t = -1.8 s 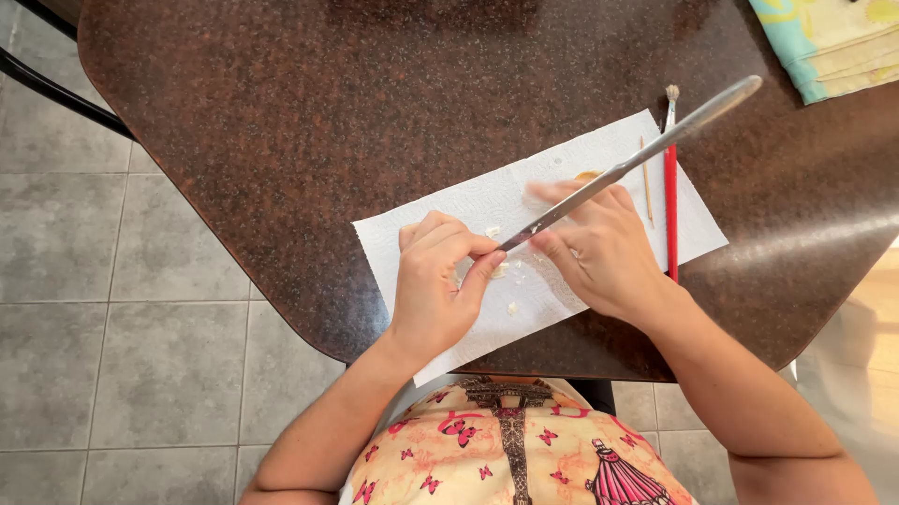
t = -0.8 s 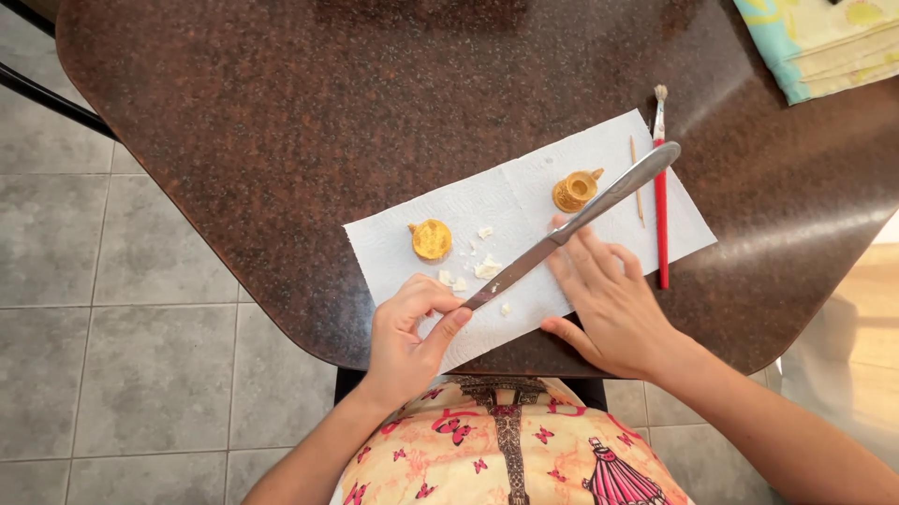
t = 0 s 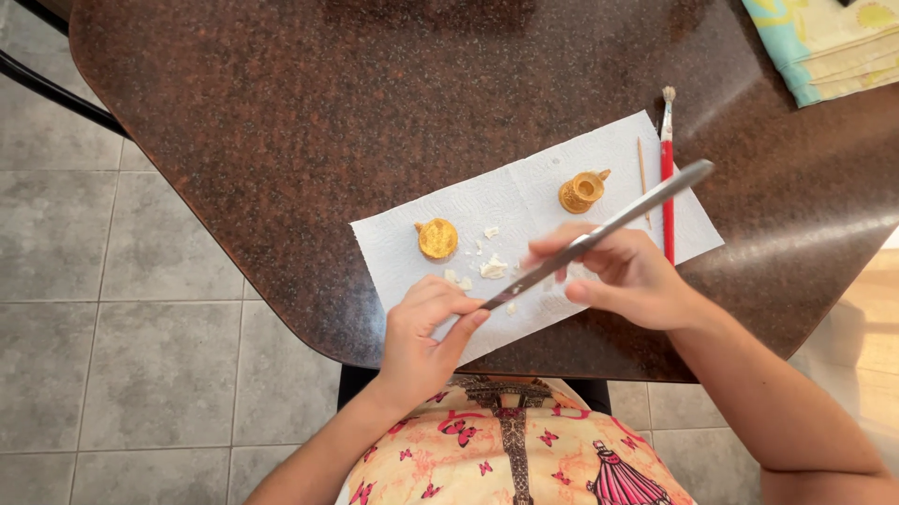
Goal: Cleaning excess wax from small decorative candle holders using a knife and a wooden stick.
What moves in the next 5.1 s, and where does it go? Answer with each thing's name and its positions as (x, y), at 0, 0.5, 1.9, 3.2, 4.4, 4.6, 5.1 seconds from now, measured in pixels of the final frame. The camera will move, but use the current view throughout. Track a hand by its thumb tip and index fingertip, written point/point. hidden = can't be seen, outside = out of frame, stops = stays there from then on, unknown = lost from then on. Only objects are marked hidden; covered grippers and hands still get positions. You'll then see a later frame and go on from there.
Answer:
silver table knife: (596, 237) (635, 182) (619, 184) stops
small gold candle holder: (437, 238) (438, 238) (487, 242) (480, 246) stops
left hand: (483, 308)/(489, 308) (444, 268)/(446, 214) (492, 270)/(487, 213) (494, 275)/(475, 222) stops
right hand: (560, 287)/(534, 244) (605, 180)/(572, 184) (589, 202)/(573, 200) (597, 199)/(582, 198) (599, 200)/(581, 200) stops

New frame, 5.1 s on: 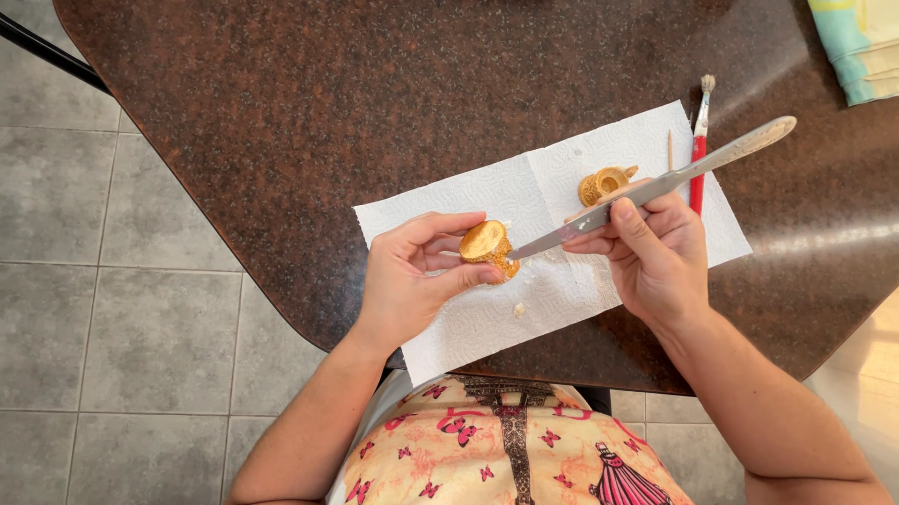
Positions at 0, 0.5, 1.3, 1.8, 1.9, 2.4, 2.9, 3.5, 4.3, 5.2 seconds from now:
silver table knife: (652, 189) (658, 189) (656, 191) (664, 190) (664, 190) (657, 192) (672, 188) (665, 190) (663, 189) (688, 201)
left hand: (501, 277)/(484, 218) (500, 276)/(478, 217) (499, 275)/(482, 219) (491, 270)/(478, 204) (493, 271)/(481, 205) (492, 268)/(479, 202) (491, 265)/(478, 201) (489, 265)/(477, 201) (488, 263)/(478, 201) (497, 267)/(472, 213)
right hand: (621, 206)/(602, 204) (621, 207)/(602, 206) (620, 210)/(602, 208) (626, 207)/(609, 204) (627, 207)/(607, 204) (619, 209)/(602, 208) (631, 204)/(613, 203) (623, 210)/(608, 208) (631, 206)/(612, 205) (639, 221)/(625, 218)

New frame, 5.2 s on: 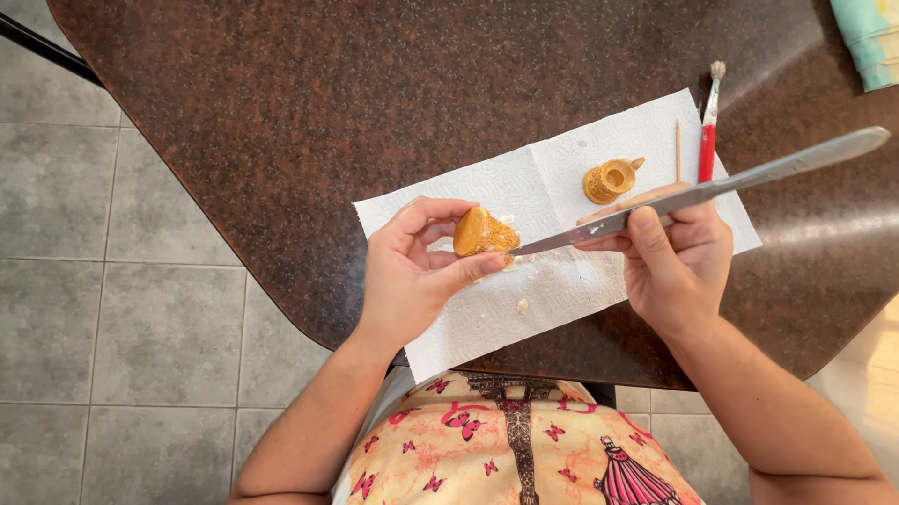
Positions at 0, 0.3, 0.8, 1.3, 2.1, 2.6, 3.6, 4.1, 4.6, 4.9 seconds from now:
silver table knife: (697, 194) (709, 190) (711, 200) (712, 215) (680, 188) (703, 209) (702, 203) (694, 194) stops
right hand: (646, 214)/(631, 211) (647, 209)/(639, 201) (651, 215)/(641, 212) (652, 230)/(652, 192) (636, 202)/(616, 200) (640, 220)/(631, 219) (641, 215)/(629, 211) (643, 208)/(624, 204) stops

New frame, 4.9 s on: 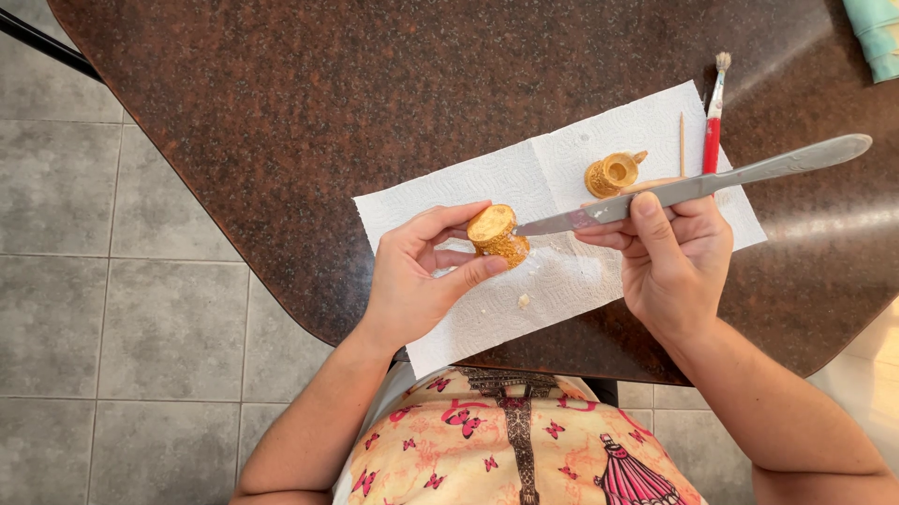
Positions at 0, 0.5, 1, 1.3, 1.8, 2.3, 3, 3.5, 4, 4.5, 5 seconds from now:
silver table knife: (692, 187) (712, 188) (584, 281) (572, 274) stops
small gold candle holder: (497, 236) (494, 232) (461, 220) (460, 219) (458, 216) (453, 211) (451, 221) (445, 214) (450, 210) (458, 226) (455, 225)
left hand: (502, 266)/(490, 207) (500, 262)/(488, 202) (475, 241)/(449, 188) (475, 243)/(448, 189) (467, 237)/(446, 192) (461, 231)/(443, 187) (459, 240)/(440, 199) (454, 233)/(434, 192) (456, 231)/(437, 189) (472, 248)/(445, 195) (470, 248)/(443, 196)
right hand: (644, 201)/(626, 197) (652, 201)/(641, 194) (579, 278)/(544, 261) (579, 273)/(544, 261) (807, 11)/(792, 5) outside outside outside outside (592, 203)/(597, 207) (603, 175)/(610, 185)

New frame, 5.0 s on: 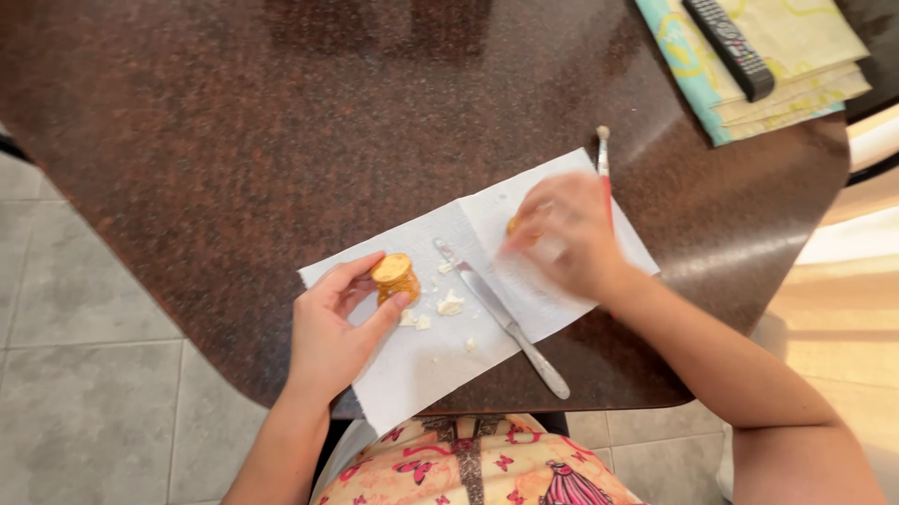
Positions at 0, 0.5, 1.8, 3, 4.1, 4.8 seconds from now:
thin wooden stick: (585, 211) (585, 211) (585, 211) hidden (604, 214) (484, 258)
left hand: (410, 300)/(382, 254) (399, 295)/(381, 253) (408, 297)/(383, 250) (391, 287)/(372, 250) (418, 318)/(393, 265) (419, 303)/(396, 266)
right hand: (516, 228)/(524, 235) (631, 108)/(633, 106) (424, 278)/(434, 275) (550, 188)/(570, 201) (576, 224)/(557, 199) (461, 279)/(459, 274)

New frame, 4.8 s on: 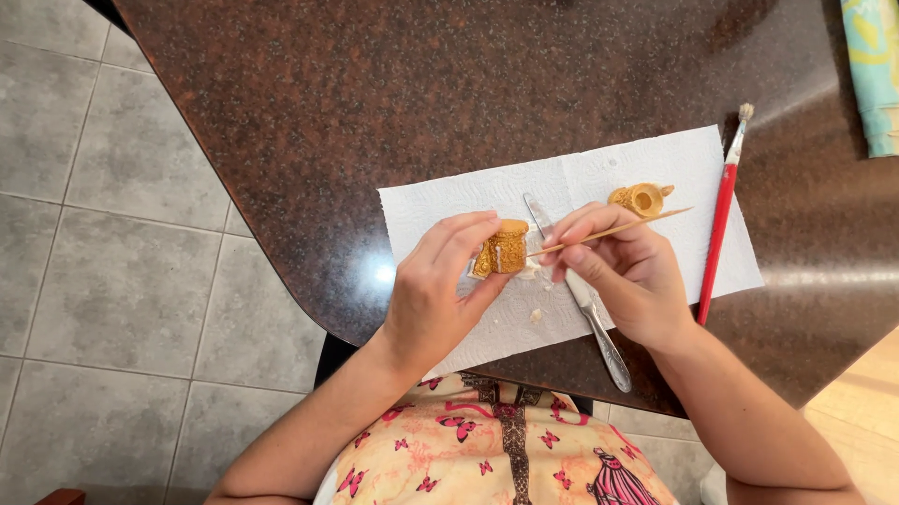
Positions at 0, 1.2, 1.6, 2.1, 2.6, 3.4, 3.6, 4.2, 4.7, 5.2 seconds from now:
thin wooden stick: (610, 231) (551, 178) (548, 179) stops
right hand: (567, 247)/(565, 242) (517, 209)/(514, 203) (517, 205)/(516, 200) (514, 207)/(513, 201) (512, 207)/(509, 201) (511, 211)/(509, 208) stops

